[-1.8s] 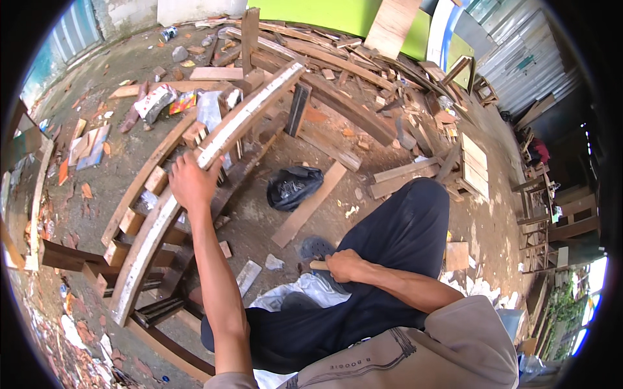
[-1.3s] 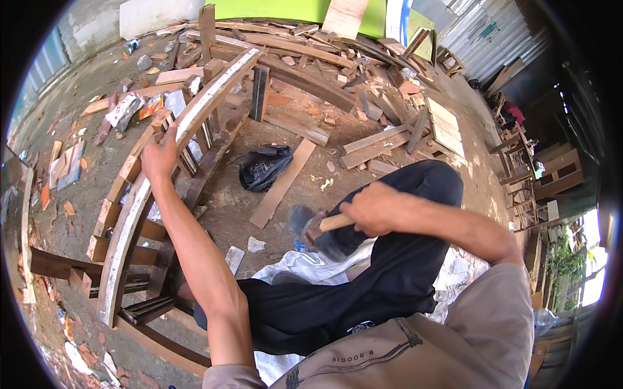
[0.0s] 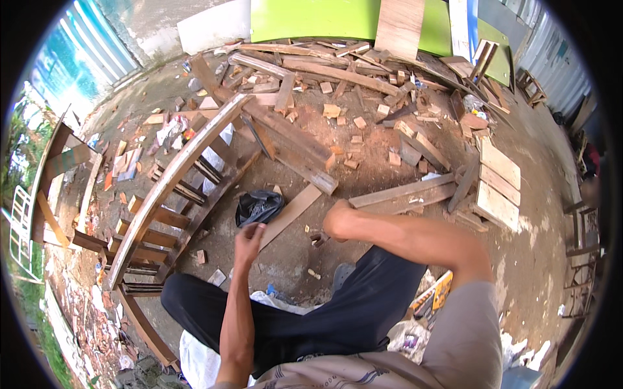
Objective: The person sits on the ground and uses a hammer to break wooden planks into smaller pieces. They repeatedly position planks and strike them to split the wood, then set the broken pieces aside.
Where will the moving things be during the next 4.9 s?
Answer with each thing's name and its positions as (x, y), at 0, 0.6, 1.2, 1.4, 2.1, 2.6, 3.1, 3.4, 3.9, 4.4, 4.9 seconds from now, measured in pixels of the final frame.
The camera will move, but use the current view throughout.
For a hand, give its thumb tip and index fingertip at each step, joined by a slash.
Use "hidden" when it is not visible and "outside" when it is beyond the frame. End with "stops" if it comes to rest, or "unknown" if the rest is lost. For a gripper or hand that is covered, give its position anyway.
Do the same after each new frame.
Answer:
claw hammer with wooden handle: (321, 236) (311, 236) (322, 225) (332, 225) (375, 203) (379, 186) (374, 187) (369, 188) (372, 179) (364, 152) (355, 145)
left hand: (263, 225)/(260, 225) (255, 238)/(253, 238) (280, 212)/(273, 214) (292, 225)/(283, 227) (333, 149)/(316, 131) (347, 153)/(328, 132) (343, 163)/(340, 158) (341, 155)/(335, 155) (339, 155)/(333, 154) (345, 164)/(333, 159) (322, 126)/(308, 121)
right hand: (346, 236)/(343, 232) (332, 237)/(328, 230) (346, 222)/(341, 221) (360, 218)/(357, 217) (394, 209)/(390, 202) (403, 196)/(402, 190) (395, 200)/(395, 193) (388, 201)/(386, 194) (388, 191)/(388, 187) (378, 163)/(380, 161) (369, 161)/(370, 155)

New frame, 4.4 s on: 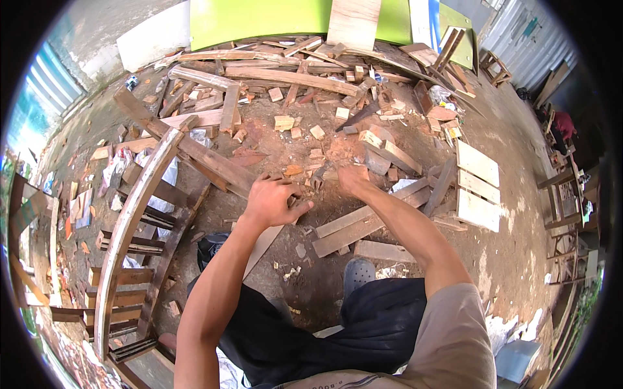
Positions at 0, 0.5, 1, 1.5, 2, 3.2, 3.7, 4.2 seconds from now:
claw hammer with wooden handle: (328, 175) (316, 162) (316, 165) (323, 167) stops
left hand: (309, 205)/(294, 199) (276, 161)/(259, 154) (270, 165)/(255, 169) (271, 164)/(257, 173) (278, 169)/(271, 154) (206, 126)/(198, 125) (201, 121)/(190, 128) (196, 126)/(187, 134)
right hand: (345, 184)/(347, 181) (334, 178)/(334, 170) (331, 182)/(329, 176) (333, 233)/(329, 213) (355, 237)/(348, 214) (338, 106)/(343, 106) (343, 107)/(347, 107) (320, 92)/(326, 82)

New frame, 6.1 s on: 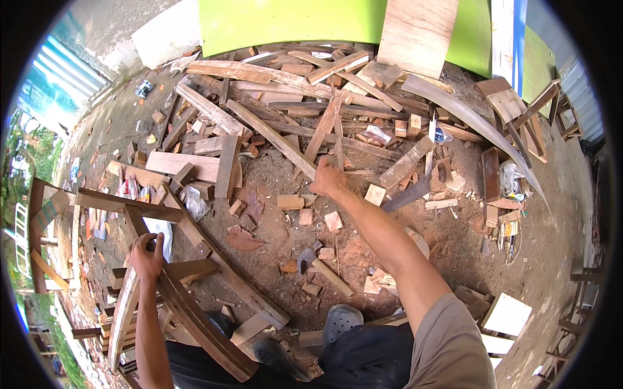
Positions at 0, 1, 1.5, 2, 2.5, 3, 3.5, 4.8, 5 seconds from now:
long flat brown plank: (285, 147) (294, 169) (294, 169) (294, 169) (294, 169) (294, 169) (294, 169) (293, 161) (294, 159)
long pale weathered board: (284, 78) (284, 78) (284, 78) (284, 78) (285, 77) (289, 78) (297, 85) stops
left hand: (160, 235)/(155, 240) (206, 228)/(186, 206) (347, 215)/(325, 176) (347, 220)/(327, 181) (348, 217)/(327, 182) unknown
right hand: (317, 183)/(326, 164) (336, 192)/(342, 181) (369, 159)/(375, 149) (365, 101)/(372, 94) (361, 103)/(372, 93) (361, 98)/(369, 88) (355, 146)/(362, 139) (333, 233)/(341, 203) (335, 235)/(344, 201)

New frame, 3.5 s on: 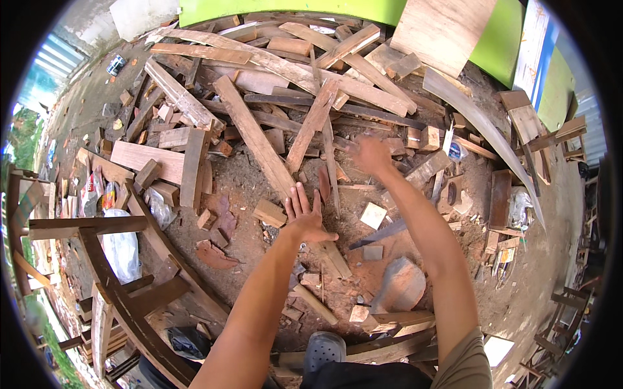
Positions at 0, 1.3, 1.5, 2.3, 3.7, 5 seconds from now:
long flat brown plank: (276, 172) (276, 160) (277, 159) (293, 203) (152, 350) (154, 327)
left hand: (336, 239)/(313, 191) (322, 209)/(310, 182) (319, 227)/(313, 203) (138, 258)/(146, 229) (119, 372)/(128, 361) (99, 343)/(105, 354)
right hand: (354, 152)/(362, 142) (319, 254)/(330, 220) (321, 257)/(335, 217) outside/(307, 328) outside/(185, 386) outside/(184, 377)

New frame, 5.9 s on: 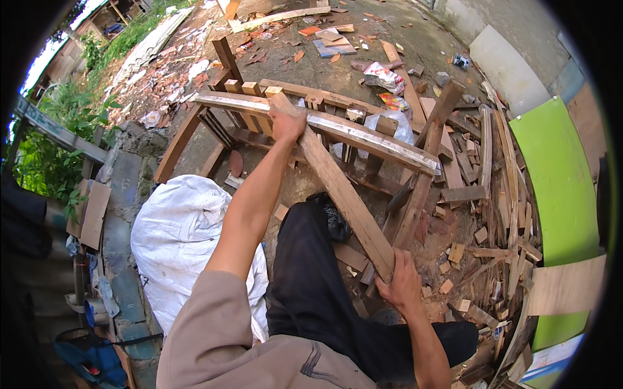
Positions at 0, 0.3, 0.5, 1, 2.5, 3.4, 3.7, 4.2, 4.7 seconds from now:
long flat brown plank: (337, 187) (341, 189) (340, 193) (349, 210) (341, 206) (339, 209) (340, 210) (331, 209) (326, 209)
left hand: (306, 113)/(268, 114) (305, 113)/(266, 111) (304, 115)/(263, 114) (302, 111)/(261, 111) (297, 108)/(264, 111) (280, 107)/(283, 112) (281, 106)/(281, 116) (285, 104)/(280, 121) (279, 106)/(274, 126)
right hand: (379, 278)/(396, 249) (381, 279)/(397, 250) (380, 279)/(396, 250) (395, 280)/(402, 271) (372, 297)/(399, 277) (389, 278)/(392, 287) (385, 278)/(393, 290) (383, 283)/(393, 291) (379, 290)/(389, 296)

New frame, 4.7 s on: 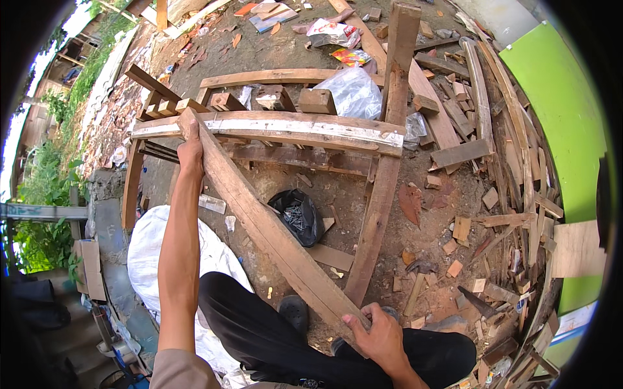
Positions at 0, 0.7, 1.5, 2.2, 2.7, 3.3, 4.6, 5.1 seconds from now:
long flat brown plank: (266, 231) (269, 226) (292, 212) (302, 225) (298, 223) (285, 210) (305, 244) (302, 241)
left hand: (195, 119)/(204, 139) (200, 119)/(214, 125) (220, 108)/(233, 122) (221, 102)/(229, 117) (221, 104)/(227, 121) (221, 105)/(226, 124) (260, 186)/(283, 180) (264, 187)/(259, 180)
right hand: (346, 318)/(366, 317) (351, 309)/(372, 310) (368, 304)/(381, 298) (366, 307)/(372, 300) (366, 304)/(375, 288) (330, 310)/(360, 280) stops

